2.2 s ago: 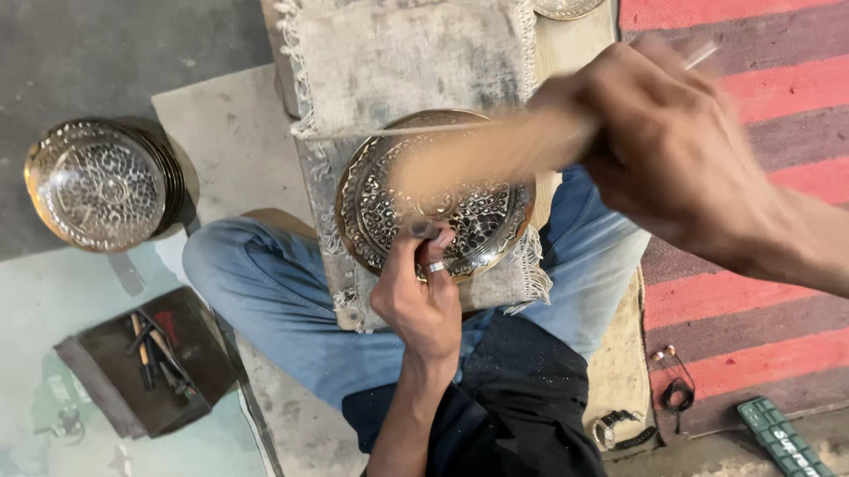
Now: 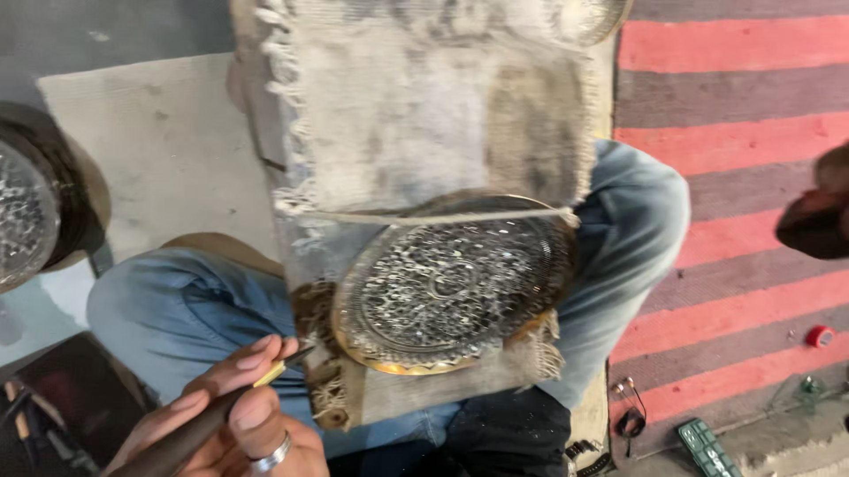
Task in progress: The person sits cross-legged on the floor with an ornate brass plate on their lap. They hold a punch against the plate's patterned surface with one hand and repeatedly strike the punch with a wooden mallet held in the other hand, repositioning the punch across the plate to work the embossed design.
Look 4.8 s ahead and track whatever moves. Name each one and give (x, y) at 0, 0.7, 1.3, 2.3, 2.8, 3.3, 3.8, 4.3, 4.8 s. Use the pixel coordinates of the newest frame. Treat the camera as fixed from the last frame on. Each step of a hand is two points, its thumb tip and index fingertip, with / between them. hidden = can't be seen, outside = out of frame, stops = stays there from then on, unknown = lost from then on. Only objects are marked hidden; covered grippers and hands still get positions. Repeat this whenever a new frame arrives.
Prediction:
wooden mallet: (812, 225) (670, 176) (573, 225) (499, 225) (499, 223) (561, 226) (553, 235) (560, 253) (543, 223)
dark metal punch: (206, 424) (393, 313) (403, 308) (403, 306) (403, 306) (402, 307) (389, 324) (401, 318) (411, 312)
left hand: (197, 383)/(257, 346) (426, 309)/(406, 299) (414, 311)/(412, 299) (417, 315)/(410, 295) (417, 313)/(416, 297) (411, 313)/(408, 296) (416, 315)/(403, 306) (429, 310)/(417, 306) (431, 306)/(421, 298)
right hand: (769, 198)/(800, 155) (677, 239)/(693, 158) (637, 201)/(589, 145) (595, 237)/(582, 193) (603, 238)/(575, 189) (602, 216)/(562, 167) (636, 222)/(620, 156) (622, 211)/(596, 153) (605, 211)/(545, 130)

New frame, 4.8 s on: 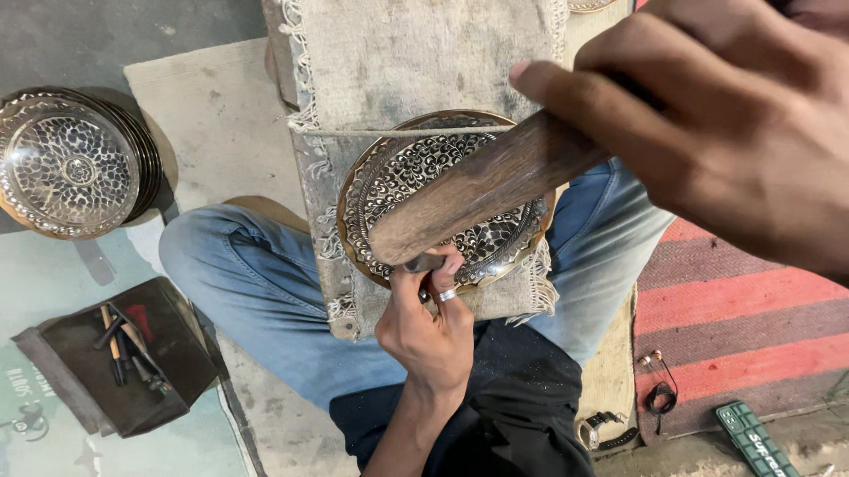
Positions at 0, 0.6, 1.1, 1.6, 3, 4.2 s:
wooden mallet: (531, 159) (512, 181) (531, 176) (515, 157) (553, 159) (648, 260)
dark metal punch: (424, 262) (429, 263) (429, 263) (419, 263) (407, 264) (521, 250)
left hand: (443, 259)/(433, 249) (445, 261)/(436, 252) (443, 264)/(434, 251) (440, 261)/(431, 251) (444, 255)/(429, 243) (475, 237)/(527, 235)
right hand: (593, 148)/(523, 67) (581, 141)/(528, 90) (615, 161)/(581, 118) (598, 143)/(565, 90) (643, 139)/(624, 59) (629, 257)/(675, 225)

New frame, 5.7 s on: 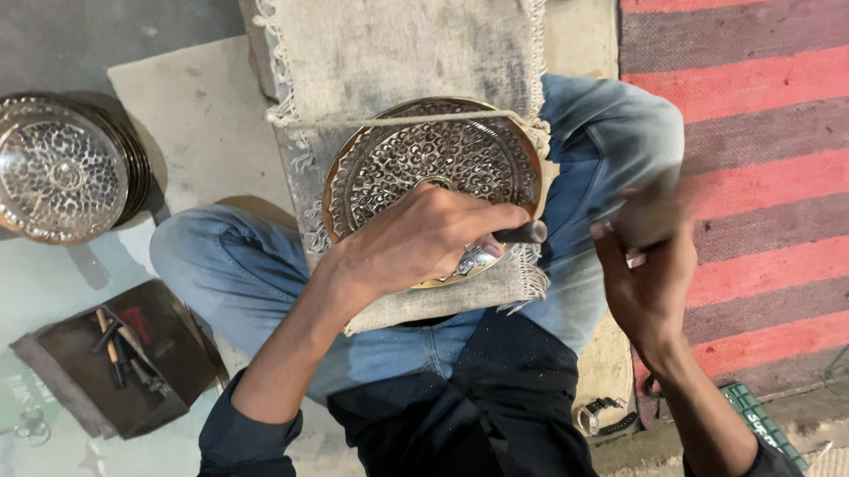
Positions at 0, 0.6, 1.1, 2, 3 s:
wooden mallet: (650, 219) (606, 231) (606, 226) (698, 212) (731, 152)
dark metal punch: (520, 233) (515, 235) (524, 233) (521, 206) (512, 211)
left hand: (475, 226)/(521, 222) (476, 227)/(520, 223) (477, 225)/(522, 224) (485, 217)/(524, 202) (473, 212)/(506, 202)
right hand: (597, 226)/(632, 189) (596, 234)/(623, 208) (592, 232)/(631, 196) (616, 248)/(652, 203) (631, 196)/(682, 142)

